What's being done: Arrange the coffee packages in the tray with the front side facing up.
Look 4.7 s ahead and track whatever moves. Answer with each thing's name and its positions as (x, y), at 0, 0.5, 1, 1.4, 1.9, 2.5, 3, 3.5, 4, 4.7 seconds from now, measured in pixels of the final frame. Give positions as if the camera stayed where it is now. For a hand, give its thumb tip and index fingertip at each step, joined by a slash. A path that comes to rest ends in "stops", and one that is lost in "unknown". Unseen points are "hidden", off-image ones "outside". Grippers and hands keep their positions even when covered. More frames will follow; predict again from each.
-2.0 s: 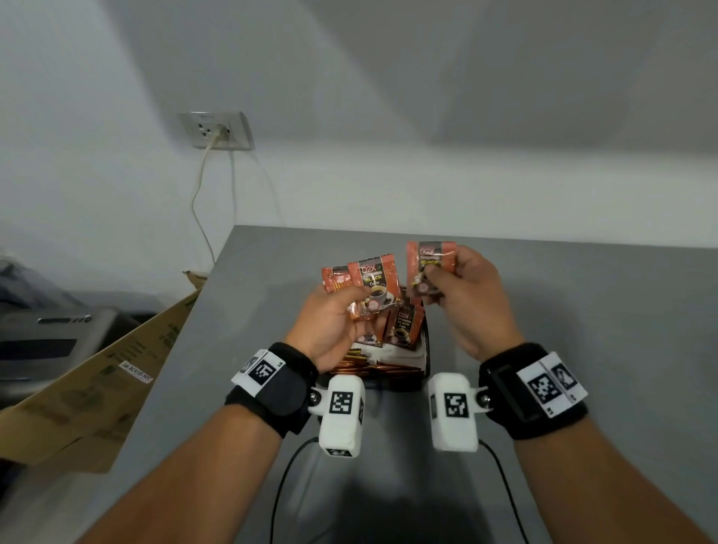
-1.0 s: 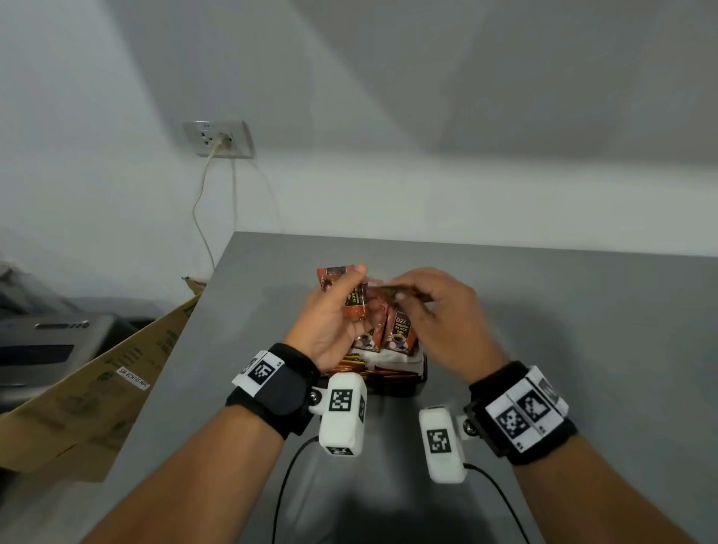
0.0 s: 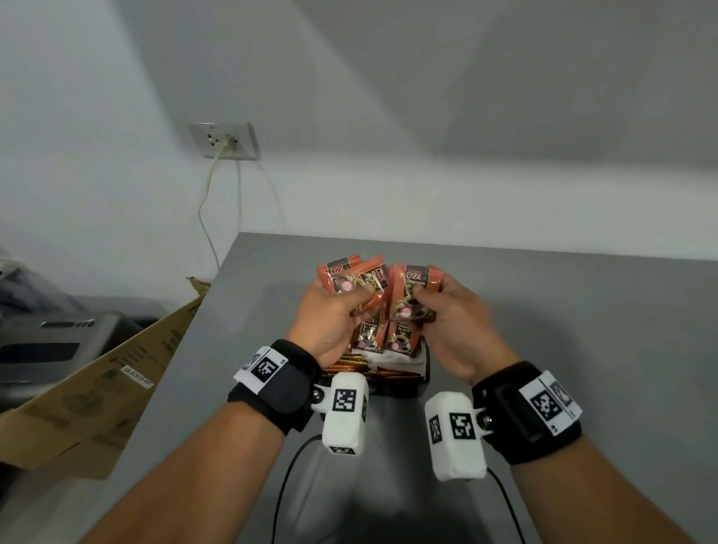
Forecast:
bunch of orange coffee sachets: (353, 282) (354, 290) (377, 292) (374, 307) (365, 288) (329, 310) (331, 316) (347, 316) (310, 303) (310, 310)
left hand: (372, 295)/(371, 281) (379, 306)/(373, 284) (381, 279)/(397, 279) (388, 299)/(402, 288) (381, 296)/(376, 256) (345, 311)/(348, 304) (349, 317)/(351, 323) (358, 334)/(357, 298) (329, 308)/(322, 289) (323, 325)/(335, 307)
right hand: (415, 289)/(404, 278) (409, 291)/(393, 284) (391, 298)/(366, 287) (364, 349)/(356, 266) (386, 280)/(380, 254) (414, 334)/(403, 326) (414, 331)/(402, 318) (395, 309)/(393, 296) (384, 317)/(373, 311) (381, 320)/(373, 318)

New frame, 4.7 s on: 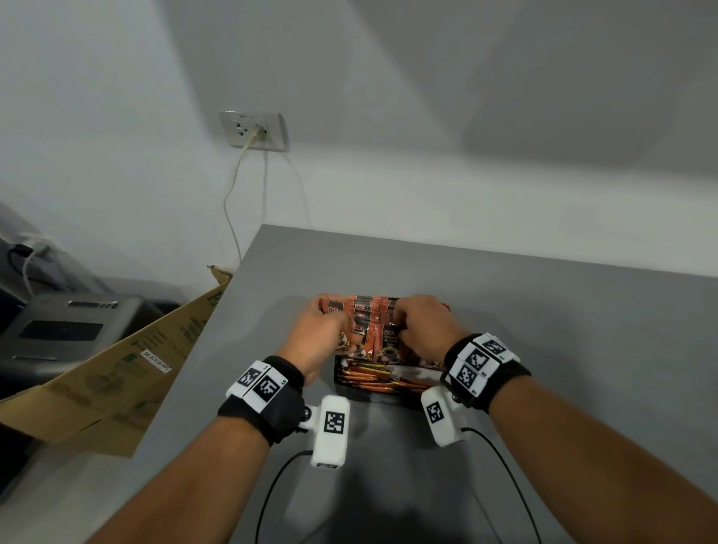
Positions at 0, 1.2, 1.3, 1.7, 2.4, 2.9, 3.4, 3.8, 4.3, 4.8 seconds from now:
bunch of orange coffee sachets: (334, 314) (354, 320) (355, 320) (382, 316) (341, 315) (374, 321) hidden hidden hidden hidden
thick bunch of orange coffee sachets: (379, 376) (379, 376) (379, 376) (379, 376) (379, 376) (379, 376) (379, 376) (379, 376) (382, 370) (363, 361)
left hand: (347, 330)/(360, 312) (370, 324)/(368, 313) (367, 329)/(371, 314) (398, 336)/(395, 308) (355, 325)/(355, 314) (369, 332)/(374, 314) (361, 358)/(376, 335) (362, 373)/(375, 346) (359, 368)/(369, 350) (360, 376)/(361, 335)
right hand: (406, 327)/(398, 325) (442, 339)/(427, 336) (443, 339)/(429, 335) (414, 315)/(408, 302) (409, 337)/(400, 334) (392, 317)/(387, 309) (446, 350)/(434, 342) (438, 353)/(436, 339) (389, 371)/(386, 351) (371, 368)/(364, 357)

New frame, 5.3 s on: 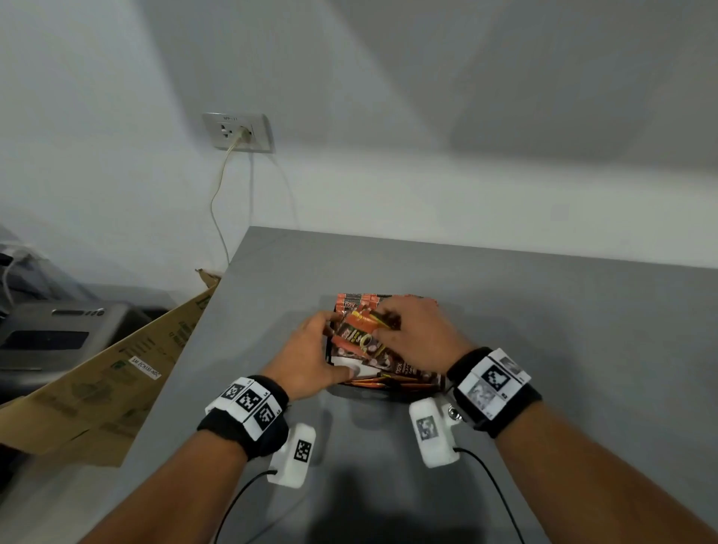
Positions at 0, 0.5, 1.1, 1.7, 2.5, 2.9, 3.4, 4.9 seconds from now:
thick bunch of orange coffee sachets: (363, 338) (366, 309) (387, 323) (374, 309) (363, 301) (373, 311) (372, 314) (375, 319)
small stack of orange coffee sachets: hidden hidden hidden (433, 292) (433, 314) (441, 304) (434, 317) (429, 324)
left hand: (359, 370)/(342, 315) (381, 307)/(398, 292) (395, 324)/(410, 303) (386, 314)/(393, 293) (391, 312)/(378, 275) (388, 317)/(386, 289) (381, 300)/(389, 288) (395, 306)/(396, 292)
right hand: (371, 331)/(368, 329) (380, 316)/(373, 308) (381, 361)/(365, 292) (435, 287)/(428, 279) (432, 311)/(419, 298) (442, 302)/(427, 292) (428, 312)/(411, 303) (425, 316)/(406, 308)

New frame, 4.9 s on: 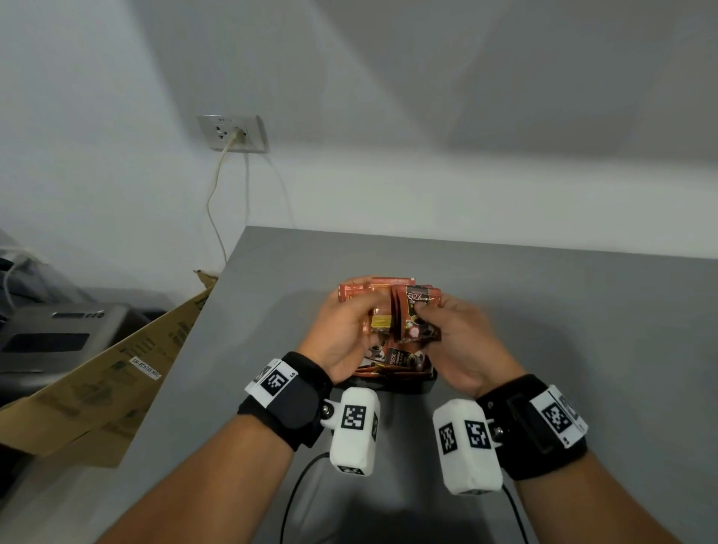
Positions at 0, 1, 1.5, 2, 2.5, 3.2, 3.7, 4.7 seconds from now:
thick bunch of orange coffee sachets: (366, 308) (359, 303) (360, 304) (337, 289) (359, 298) (362, 304) (369, 308) (288, 313)
small stack of orange coffee sachets: (418, 313) (426, 294) (417, 300) (399, 319) (434, 299) (398, 304) hidden hidden
left hand: (385, 296)/(386, 283) (367, 304)/(373, 279) (380, 286)/(383, 287) (361, 288)/(353, 267) (364, 302)/(369, 290) (375, 284)/(393, 285) (380, 303)/(393, 293) (305, 303)/(297, 285)
right hand: (415, 305)/(397, 298) (428, 293)/(412, 289) (415, 295)/(402, 287) (403, 315)/(390, 307) (439, 294)/(427, 286) (401, 314)/(401, 290) (360, 346)/(344, 273) (359, 320)/(342, 323)

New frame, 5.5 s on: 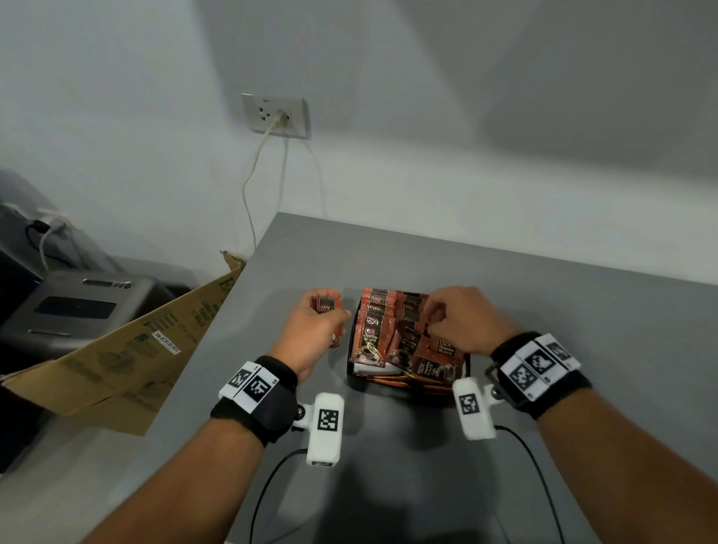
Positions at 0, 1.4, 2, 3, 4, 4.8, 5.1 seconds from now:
thick bunch of orange coffee sachets: (328, 316) (403, 347) (403, 348) (413, 320) (381, 319) (385, 317) (360, 317)
left hand: (346, 313)/(341, 294) (387, 371)/(407, 335) (383, 373)/(404, 341) (439, 346)/(432, 303) (395, 333)/(400, 302) (415, 343)/(405, 302) (378, 328)/(378, 302)
right hand: (427, 325)/(420, 319) (420, 388)/(424, 377) (421, 388)/(424, 382) (434, 322)/(431, 306) (454, 357)/(440, 335) (426, 325)/(426, 312) (416, 344)/(411, 336)

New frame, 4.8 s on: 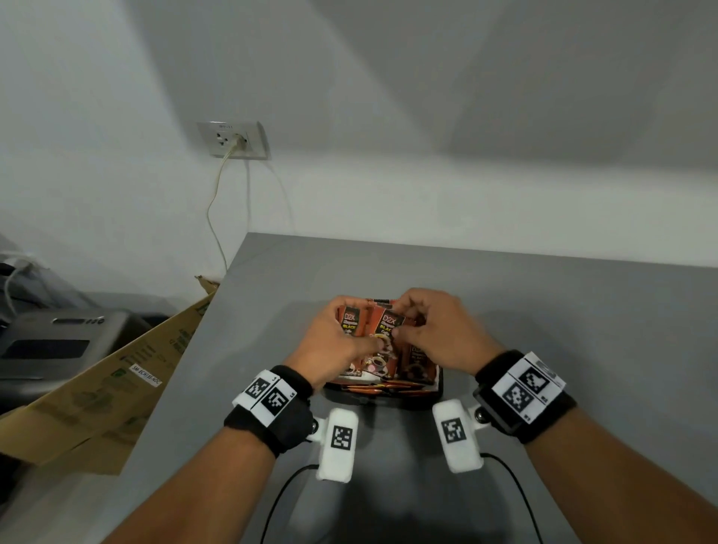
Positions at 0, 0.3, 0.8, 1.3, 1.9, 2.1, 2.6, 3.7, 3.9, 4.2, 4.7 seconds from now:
thick bunch of orange coffee sachets: (352, 326) (329, 329) (328, 332) (333, 333) (311, 324) (299, 325) (304, 331) (317, 326) (325, 332) stops
orange coffee sachet: hidden hidden hidden hidden (354, 328) (348, 351) (341, 353) stops
left hand: (383, 349)/(372, 310) (347, 338)/(345, 312) (346, 340)/(344, 317) (344, 342)/(347, 316) (337, 326)/(329, 308) (314, 329)/(314, 310) (320, 341)/(322, 323) (336, 333)/(342, 326) (341, 342)/(344, 328) (341, 343)/(345, 333) (341, 342)/(345, 323)
right hand: (392, 331)/(392, 317) (388, 350)/(382, 342) (391, 345)/(374, 336) (390, 348)/(377, 330) (367, 329)/(365, 322) (369, 348)/(357, 347) (366, 348)/(353, 347) (406, 340)/(398, 334) (405, 355)/(394, 349) (396, 349)/(388, 344) (421, 338)/(416, 335)

